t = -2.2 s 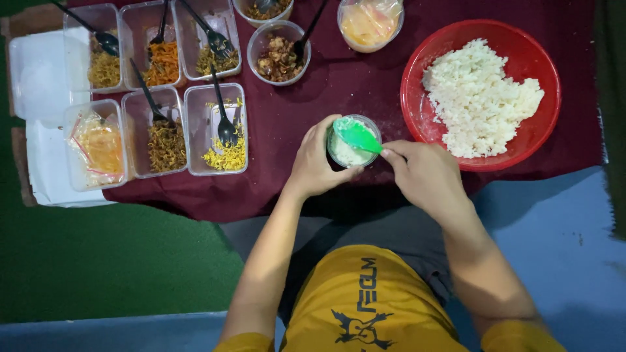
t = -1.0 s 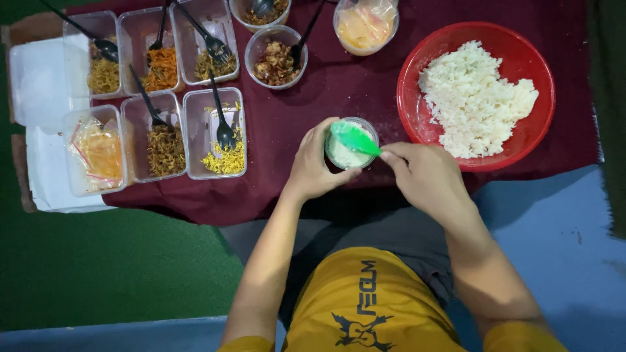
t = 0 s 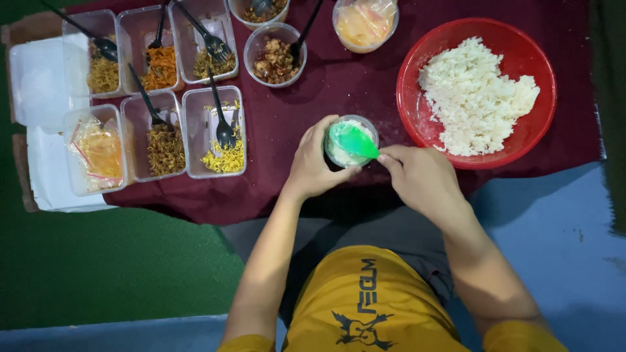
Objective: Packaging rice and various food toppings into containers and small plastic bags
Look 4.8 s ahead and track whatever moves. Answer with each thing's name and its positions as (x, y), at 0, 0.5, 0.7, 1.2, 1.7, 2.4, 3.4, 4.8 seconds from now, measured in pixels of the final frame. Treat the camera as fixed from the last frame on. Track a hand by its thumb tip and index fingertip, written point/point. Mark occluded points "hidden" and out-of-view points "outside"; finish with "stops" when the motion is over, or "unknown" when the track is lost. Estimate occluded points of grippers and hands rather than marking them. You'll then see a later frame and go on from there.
green plastic spoon: (364, 147) (360, 151) (357, 156) (366, 138) (365, 149) (364, 149) (359, 158) (359, 158)

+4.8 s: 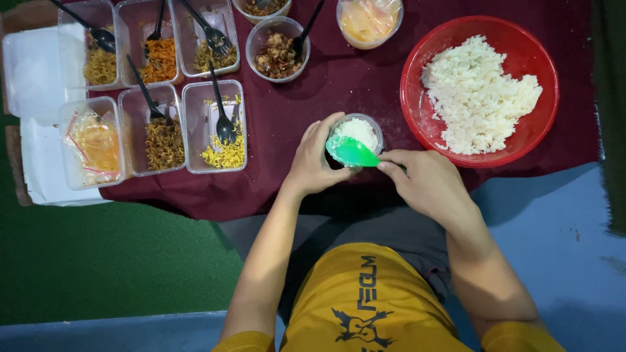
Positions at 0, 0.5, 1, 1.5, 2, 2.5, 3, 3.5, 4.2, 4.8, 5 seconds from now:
green plastic spoon: (362, 155) (362, 155) (367, 149) (368, 145) (365, 152) (367, 143) (368, 148) (372, 139) (373, 146) stops
right hand: (385, 161)/(378, 157) (386, 160)/(378, 156) (389, 156)/(380, 153) (389, 154)/(380, 151) (386, 158)/(380, 156) (388, 152)/(381, 148) (390, 157)/(385, 154) (392, 150)/(387, 145) (395, 155)/(385, 152) stops

